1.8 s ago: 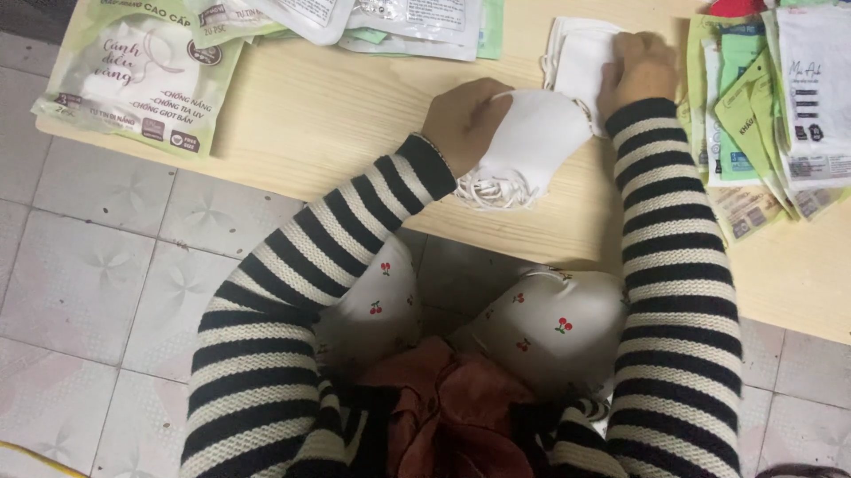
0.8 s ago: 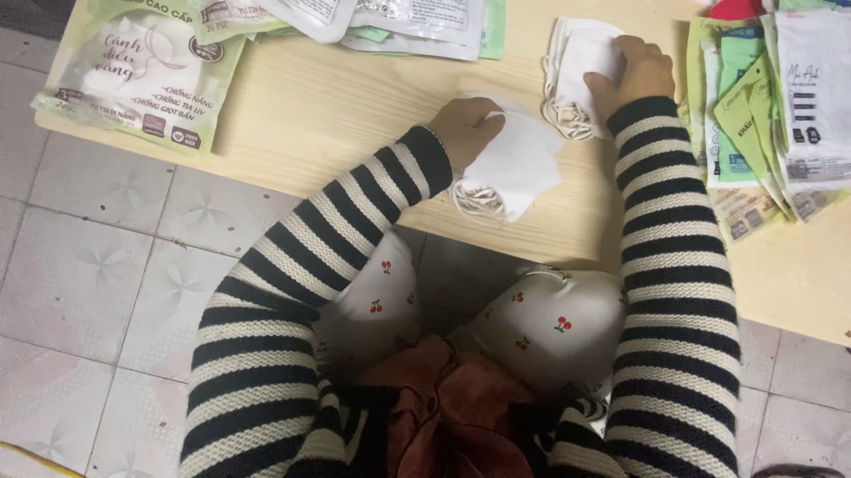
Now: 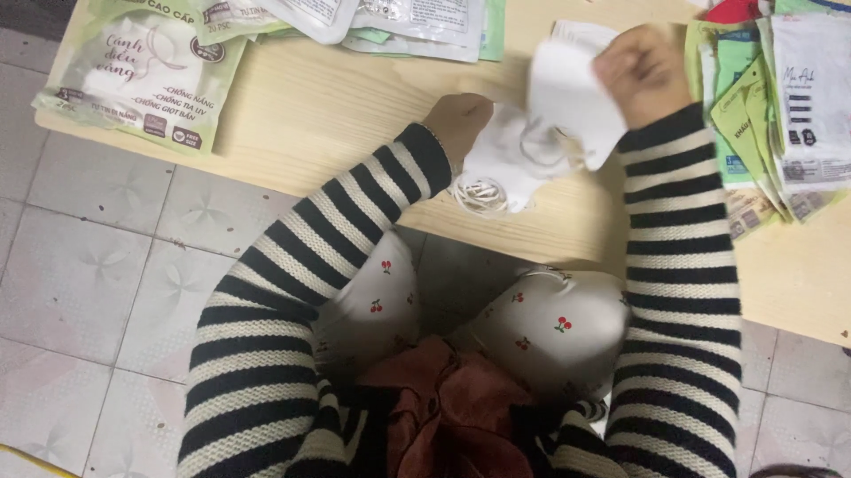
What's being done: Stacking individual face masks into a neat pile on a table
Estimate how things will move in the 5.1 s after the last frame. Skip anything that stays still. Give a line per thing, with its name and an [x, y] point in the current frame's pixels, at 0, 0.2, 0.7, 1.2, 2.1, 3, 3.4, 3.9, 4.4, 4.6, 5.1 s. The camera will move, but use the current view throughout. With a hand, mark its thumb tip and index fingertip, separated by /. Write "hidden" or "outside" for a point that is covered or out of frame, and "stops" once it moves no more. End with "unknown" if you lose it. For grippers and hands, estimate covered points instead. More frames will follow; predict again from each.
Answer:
stack of white face masks: [503, 165] [504, 159] [509, 150] [508, 163] [488, 159] [491, 152] [500, 145] [502, 154] [496, 148] [505, 142] [511, 151]
white face mask: [572, 100] [528, 135] [522, 137] [517, 153] hidden hidden hidden hidden hidden hidden hidden
white face mask: hidden [601, 54] [601, 54] [590, 71] [560, 132] [538, 139] [604, 118] [533, 138] [553, 135] [606, 108] [529, 139]
left hand: [484, 106]/[464, 122] [484, 93]/[465, 115] [479, 91]/[457, 109] [490, 112]/[507, 108] [487, 111]/[497, 111] [490, 85]/[502, 96] [470, 79]/[452, 105] [497, 83]/[492, 117] [471, 71]/[444, 98] [479, 82]/[455, 107] [499, 112]/[502, 97]
right hand: [593, 56]/[603, 59] [538, 94]/[551, 99] [558, 81]/[557, 92] [588, 78]/[632, 50] [573, 92]/[577, 87] [546, 105]/[546, 97] [624, 80]/[627, 76] [542, 102]/[549, 100] [565, 111]/[571, 105] [613, 74]/[620, 72] [578, 65]/[581, 82]

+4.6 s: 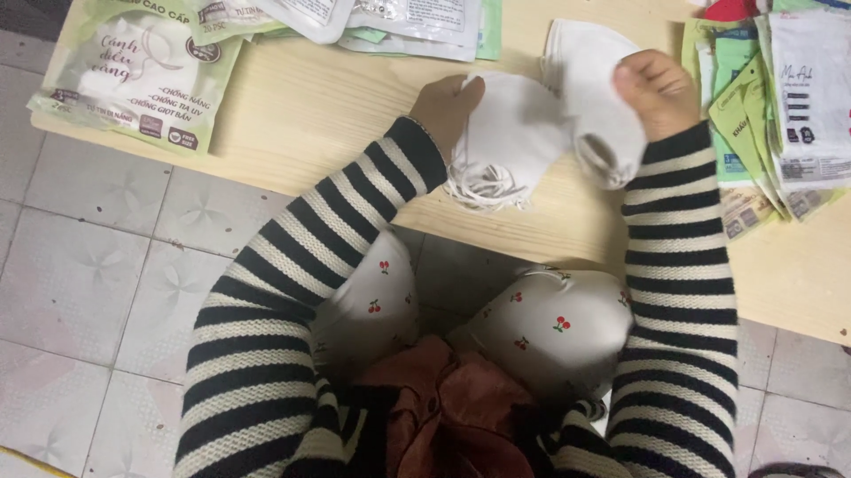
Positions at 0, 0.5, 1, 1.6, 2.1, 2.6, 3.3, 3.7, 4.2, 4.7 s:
stack of white face masks: [504, 141] [510, 149] [505, 159] [498, 168] [507, 148] [519, 144] [519, 150] [504, 165] [517, 144] [529, 157]
white face mask: [605, 106] [527, 137] [519, 150] hidden hidden hidden hidden hidden hidden hidden
white face mask: [594, 53] [594, 53] [593, 64] [557, 98] [514, 135] [536, 128] hidden hidden hidden hidden
white face mask: hidden hidden hidden hidden [576, 64] [587, 55] [603, 54] [538, 113] [536, 113] [541, 151]
left hand: [478, 80]/[453, 105] [498, 110]/[500, 95] [482, 123]/[508, 132] [498, 71]/[508, 121] [486, 103]/[487, 105] [506, 102]/[512, 84] [489, 103]/[501, 105] [486, 81]/[478, 114] [482, 77]/[500, 93] [508, 105]/[522, 119]
right hand: [612, 71]/[619, 69] [576, 62]/[580, 80] [594, 78]/[641, 42] [577, 79]/[588, 76] [609, 50]/[620, 44] [582, 71]/[634, 38] [630, 42]/[656, 40] [557, 93]/[574, 93] [597, 45]/[598, 66] [568, 74]/[630, 16]

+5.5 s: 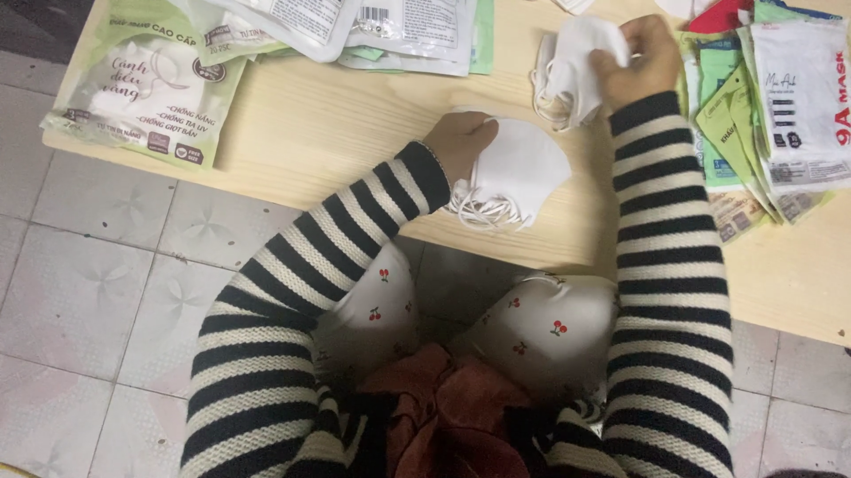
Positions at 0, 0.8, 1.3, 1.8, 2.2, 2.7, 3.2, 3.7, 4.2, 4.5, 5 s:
stack of white face masks: [512, 169] [501, 162] [517, 155] [514, 161] [515, 163] [503, 160] [499, 155] [522, 164] [505, 176] stops
white face mask: [582, 64] [509, 139] [529, 145] [530, 154] [529, 155] hidden hidden hidden hidden hidden hidden
white face mask: hidden [573, 64] [573, 64] [573, 64] [570, 65] [564, 90] [510, 136] [538, 158] [521, 174] stops
white face mask: hidden hidden hidden hidden hidden hidden [575, 66] [575, 66] [567, 71] [560, 75] [567, 73]
left hand: [495, 122]/[472, 142] [478, 94]/[488, 114] [489, 106]/[488, 129] [493, 112]/[497, 129] [496, 117]/[507, 130] [479, 107]/[460, 125] [475, 83]/[484, 105] [508, 122]/[516, 114] [499, 140]/[504, 131] [498, 138]/[505, 133] [491, 145]/[508, 105]
right hand: [601, 54]/[621, 37] [517, 126]/[527, 103] [563, 85]/[612, 39] [559, 85]/[619, 29] [584, 65]/[598, 52] [564, 90]/[573, 67] [508, 133]/[521, 110] [563, 71]/[609, 38] [556, 86]/[601, 52] [572, 70]/[590, 80] [584, 75]/[597, 67]

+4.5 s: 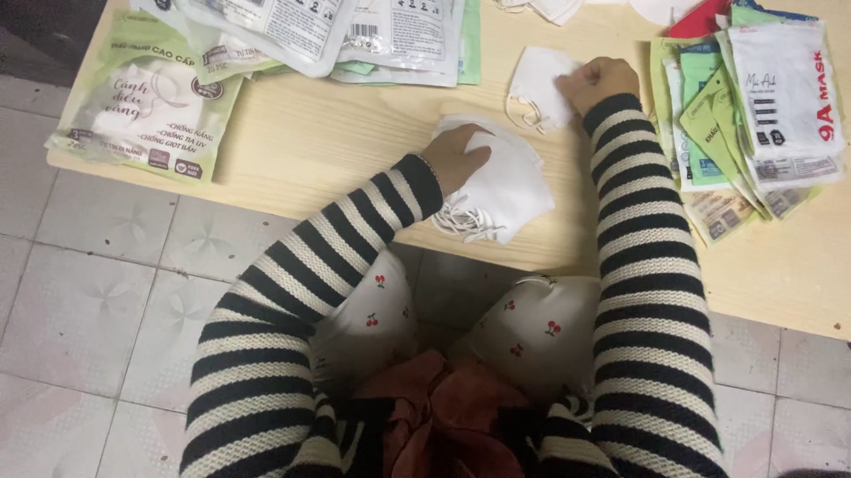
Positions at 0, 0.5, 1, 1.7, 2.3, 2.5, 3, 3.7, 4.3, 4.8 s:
stack of white face masks: [496, 182] [497, 181] [486, 179] [494, 163] [482, 173] [481, 179] [477, 174] [575, 92] stops
white face mask: [544, 84] [551, 81] [544, 107] [508, 141] [549, 98] [507, 122] hidden hidden hidden hidden
small bunch of white face masks: hidden hidden hidden hidden hidden hidden [457, 76] [493, 139] [490, 143] [482, 144]
left hand: [486, 146]/[494, 140] [480, 152]/[496, 114] [475, 87]/[495, 133] [463, 108]/[467, 116] [454, 86]/[474, 98] [451, 80]/[435, 117] [403, 56]/[424, 52] [461, 103]/[472, 86] [473, 111]/[472, 123] [471, 113]/[470, 126]
right hand: [557, 78]/[575, 88] [569, 82]/[582, 74] [567, 90]/[574, 64] [535, 95]/[524, 111] [585, 87]/[585, 77] [547, 104]/[541, 98] [480, 151]/[500, 95] [570, 101]/[630, 32] [575, 97]/[606, 63] [594, 82]/[598, 74]

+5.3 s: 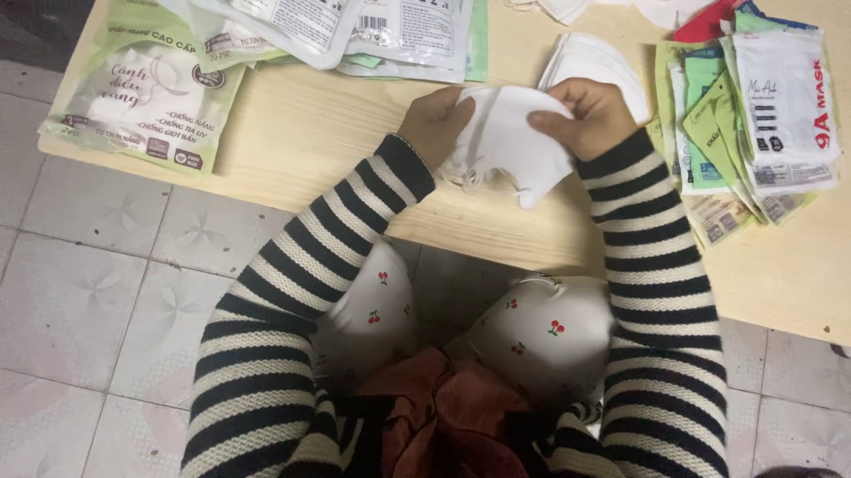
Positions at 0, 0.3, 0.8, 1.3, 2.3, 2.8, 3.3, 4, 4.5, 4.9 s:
small bunch of white face masks: [471, 139] [489, 151] [495, 147] [492, 146] [488, 152] [493, 150] [492, 151] [477, 147] [491, 154] [488, 155]
white face mask: [528, 139] [511, 150] [509, 141] [504, 139] hidden hidden hidden hidden hidden hidden
white face mask: [597, 69] [597, 69] [597, 69] [578, 84] [505, 147] [508, 147] [508, 147] hidden hidden hidden
white face mask: hidden hidden hidden hidden [589, 76] [589, 76] [581, 84] [558, 108] [507, 146] [501, 146]
left hand: [469, 101]/[479, 116] [478, 108]/[484, 122] [477, 111]/[481, 125] [472, 108]/[478, 123] [474, 109]/[471, 129] [472, 107]/[460, 131] [473, 108]/[459, 131] [461, 105]/[443, 127] [471, 104]/[470, 130] [471, 109]/[479, 123]
right hand: [531, 116]/[537, 113] [507, 128]/[513, 122] [574, 94]/[615, 58] [571, 96]/[605, 66] [501, 115]/[507, 121] [576, 100]/[618, 68] [574, 105]/[611, 78] [578, 83]/[591, 80] [507, 117]/[519, 117] [506, 112]/[511, 116]

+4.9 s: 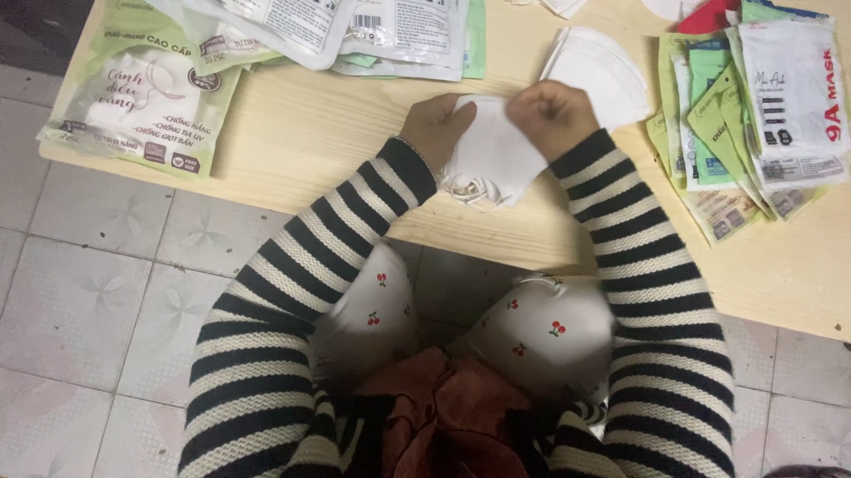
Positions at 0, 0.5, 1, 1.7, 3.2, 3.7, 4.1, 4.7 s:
small bunch of white face masks: [488, 151] [497, 152] [495, 155] [468, 148] [490, 150] [487, 156] [499, 153] [492, 157]
white face mask: [598, 68] [598, 68] [571, 82] [530, 127] [511, 134] [488, 148] [503, 143] [495, 149]
left hand: [470, 106]/[478, 119] [478, 110]/[477, 128] [476, 112]/[452, 130] [463, 99]/[437, 120] [458, 91]/[431, 114] [476, 123]/[483, 107] [476, 133]/[503, 120] [484, 129]/[496, 128]
right hand: [506, 108]/[511, 112] [572, 99]/[618, 65] [594, 83]/[602, 78] [551, 95]/[551, 96] [537, 99]/[539, 104] [499, 125]/[519, 92] [505, 129]/[522, 117] [575, 103]/[629, 61]

